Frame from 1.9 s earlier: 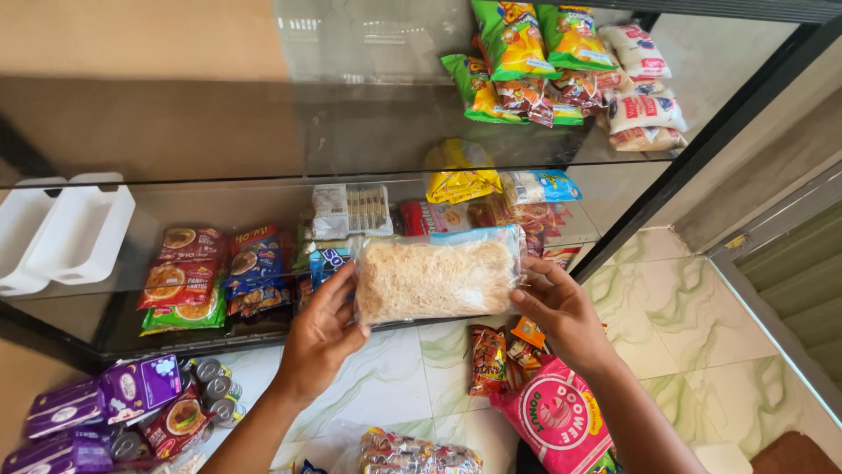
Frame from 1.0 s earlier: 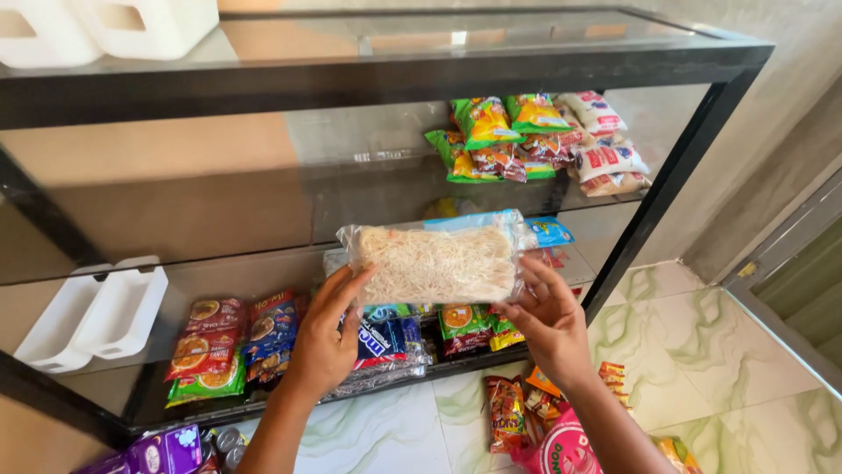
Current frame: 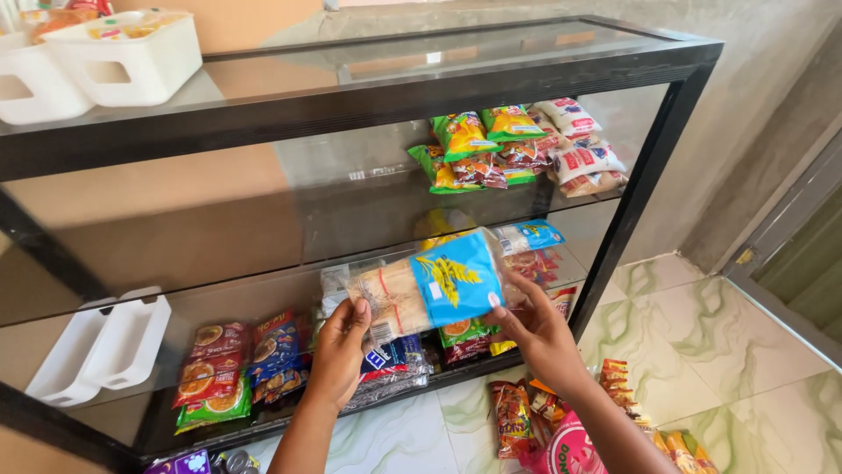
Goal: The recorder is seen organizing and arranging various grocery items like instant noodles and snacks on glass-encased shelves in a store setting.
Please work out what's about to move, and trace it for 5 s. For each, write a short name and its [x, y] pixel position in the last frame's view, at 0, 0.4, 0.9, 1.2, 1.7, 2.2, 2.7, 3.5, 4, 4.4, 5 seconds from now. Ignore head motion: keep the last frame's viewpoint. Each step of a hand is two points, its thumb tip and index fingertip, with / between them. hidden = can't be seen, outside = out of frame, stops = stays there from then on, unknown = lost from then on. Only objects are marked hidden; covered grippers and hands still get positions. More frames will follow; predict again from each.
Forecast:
blue and clear misua noodle packet: [428, 286] [476, 337] [517, 238] [517, 228] [520, 227] [530, 234] stops
blue and clear misua noodle packet: hidden hidden hidden hidden hidden hidden outside outside outside outside [389, 438]
left hand: [364, 305]/[376, 310] [426, 340]/[434, 344] [495, 256]/[485, 249] [501, 232]/[493, 222] [494, 247]/[496, 223] [513, 258]/[510, 242] [421, 454]/[422, 445] outside outside outside [378, 466]/[365, 466]
right hand: [498, 312]/[503, 273] [524, 345]/[534, 335] [552, 248]/[551, 240] [550, 238]/[546, 230] [541, 235]/[538, 223] [530, 242]/[530, 229] [454, 416]/[447, 421] outside outside outside [442, 425]/[434, 414]

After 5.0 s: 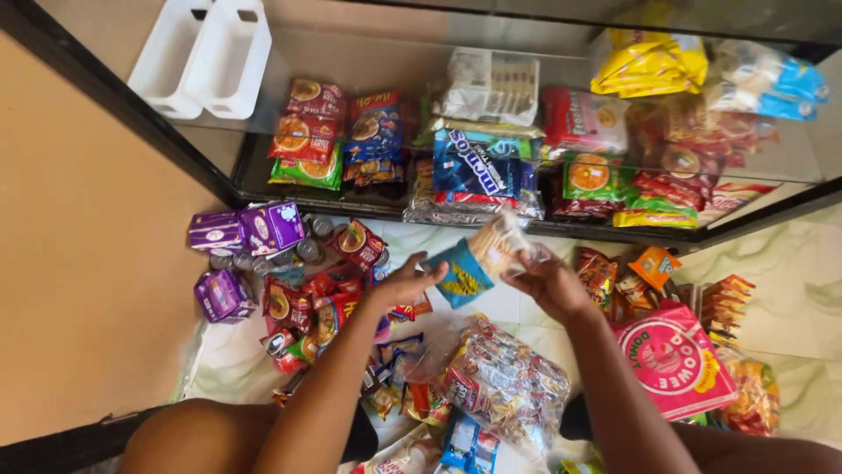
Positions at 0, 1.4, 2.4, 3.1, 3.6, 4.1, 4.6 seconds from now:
blue and clear misua noodle packet: [482, 259] [556, 197] [746, 112] outside hidden outside hidden
left hand: [447, 272]/[430, 265] [429, 141]/[441, 137] [564, 147]/[563, 50] [563, 185]/[540, 84] [580, 203]/[557, 103] [541, 161]/[514, 64] [583, 236]/[590, 129]
right hand: [527, 261]/[519, 247] [641, 175]/[617, 179] [722, 127]/[645, 95] [750, 92]/[752, 25] [738, 134]/[741, 47] [680, 147]/[681, 64] [734, 130]/[725, 73]

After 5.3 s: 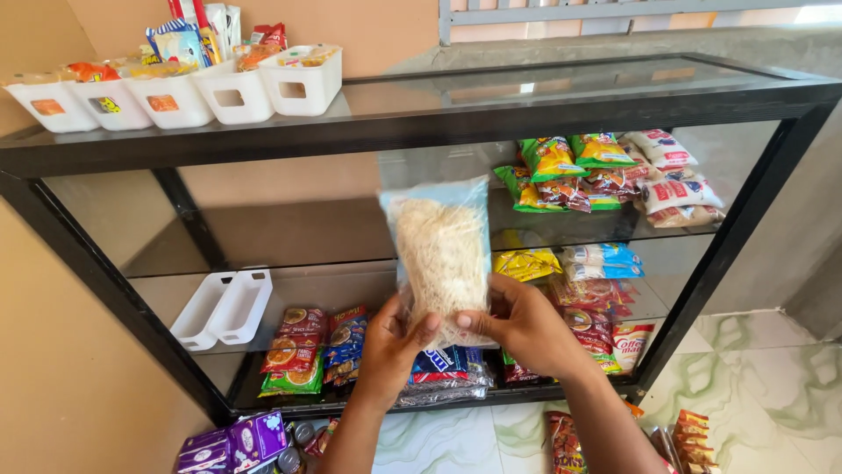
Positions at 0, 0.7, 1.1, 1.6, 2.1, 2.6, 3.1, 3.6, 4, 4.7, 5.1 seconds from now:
blue and clear misua noodle packet: [441, 261] [477, 249] [444, 248] [486, 258] [485, 271] [496, 292] [517, 298] [476, 331] [434, 312] [474, 297] [483, 307]
left hand: [439, 320]/[433, 288] [467, 329]/[418, 278] [438, 315]/[432, 285] [452, 328]/[452, 290] [465, 327]/[456, 294] [465, 344]/[462, 316] [463, 373]/[457, 371] [468, 338]/[463, 304] [405, 296]/[408, 285] [398, 296]/[397, 288] [408, 297]/[410, 291]
right hand: [457, 324]/[456, 298] [466, 296]/[484, 274] [475, 301]/[474, 274] [490, 286]/[496, 268] [508, 271]/[502, 266] [535, 265]/[529, 269] [558, 256]/[560, 239] [502, 290]/[500, 276] [477, 374]/[478, 323] [558, 272]/[543, 258] [571, 255]/[550, 263]

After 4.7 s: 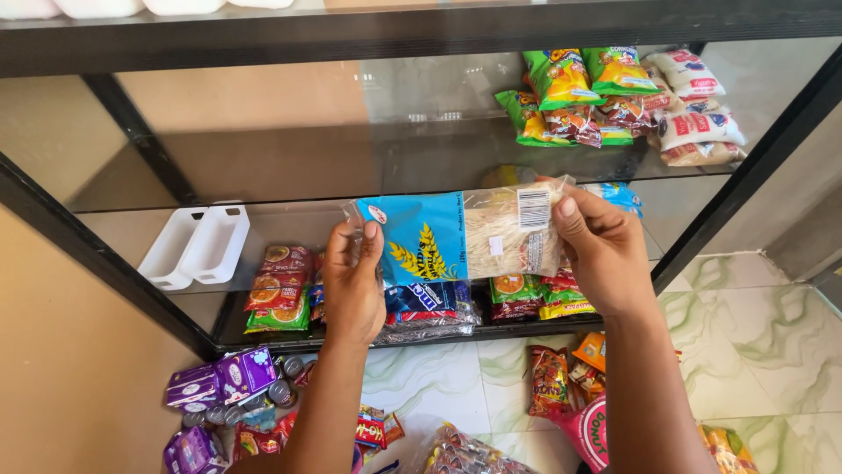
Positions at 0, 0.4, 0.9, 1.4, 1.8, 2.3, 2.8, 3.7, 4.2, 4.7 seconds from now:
blue and clear misua noodle packet: [460, 234] [472, 246] [485, 248] [439, 220] [478, 254] [519, 258] [514, 243] [505, 262] [482, 233] [516, 262]
left hand: [373, 233]/[372, 225] [385, 235]/[387, 227] [402, 239]/[387, 226] [405, 257]/[439, 245] [452, 311]/[469, 262] [487, 341]/[488, 278] [484, 317]/[460, 247] [470, 319]/[469, 249] [421, 255]/[423, 239] [439, 260]/[453, 273]
right hand: [557, 206]/[539, 189] [573, 187]/[548, 196] [564, 190]/[559, 194] [438, 320]/[422, 307] [504, 227]/[501, 213] [571, 193]/[560, 197] [576, 192]/[573, 194] [549, 227]/[554, 218] [555, 218]/[555, 212] [576, 247]/[577, 241]

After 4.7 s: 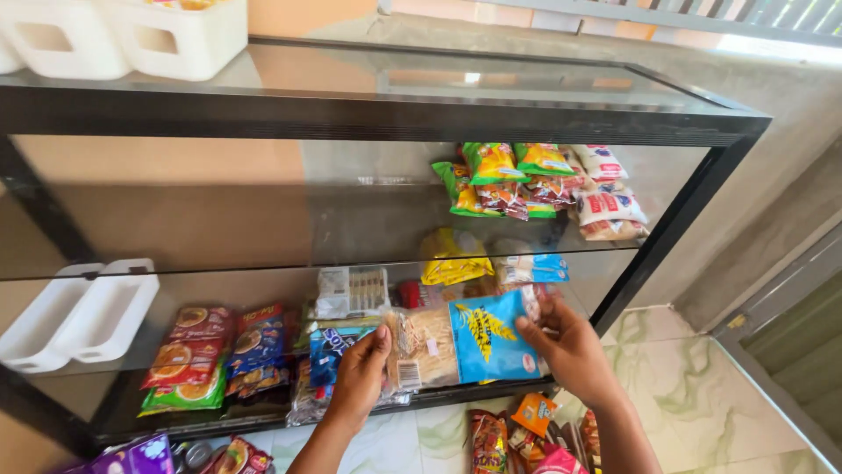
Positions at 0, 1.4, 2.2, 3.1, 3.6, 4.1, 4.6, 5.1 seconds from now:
blue and clear misua noodle packet: [463, 342] [527, 241] [522, 265] stops
red spicy beef instant noodle packet: [239, 459] [239, 459] [239, 459] outside outside [344, 370] [396, 387] [374, 374]
left hand: [385, 334]/[399, 347] [522, 259]/[511, 243] [431, 381]/[438, 364] outside outside [302, 378]/[306, 372] [336, 396]/[333, 374] [331, 383]/[330, 374]
right hand: [522, 324]/[523, 316] [533, 259]/[537, 244] [486, 314]/[483, 308] outside/[285, 468] outside/[309, 439] [381, 363]/[374, 347] [445, 364]/[446, 351] [426, 403]/[413, 390]

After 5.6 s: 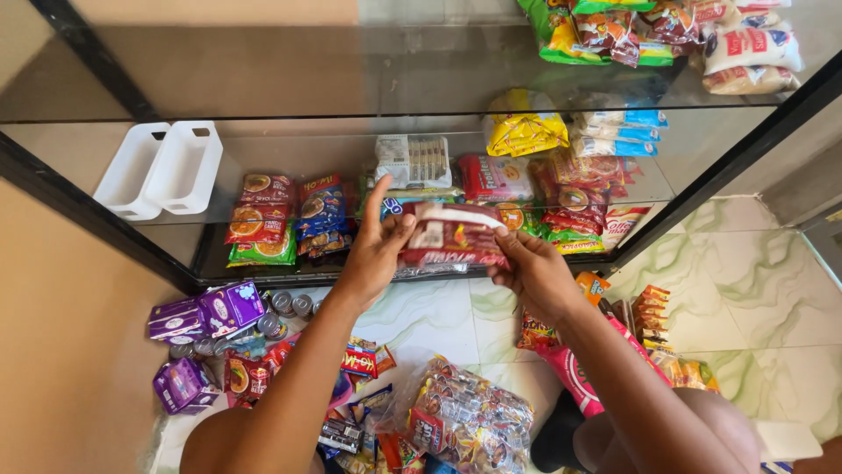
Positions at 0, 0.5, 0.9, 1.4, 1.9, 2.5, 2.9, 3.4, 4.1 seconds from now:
red spicy beef instant noodle packet: [454, 237] [451, 236] [467, 250] [458, 247] [462, 264] [443, 243] [462, 236] [454, 235] [473, 204]
left hand: [409, 217]/[394, 188] [421, 229]/[413, 224] [401, 217]/[404, 232] [417, 237]/[424, 238] [418, 230]/[410, 244] [393, 218]/[401, 222] [415, 252]/[422, 221] [426, 249]/[432, 204] [458, 242]/[449, 215]
right hand: [502, 234]/[490, 244] [525, 224]/[495, 238] [506, 235]/[504, 246] [504, 241]/[502, 231] [509, 241]/[511, 253] [480, 274]/[482, 231] [494, 235]/[488, 244] [497, 217]/[497, 254] [493, 220]/[489, 207]

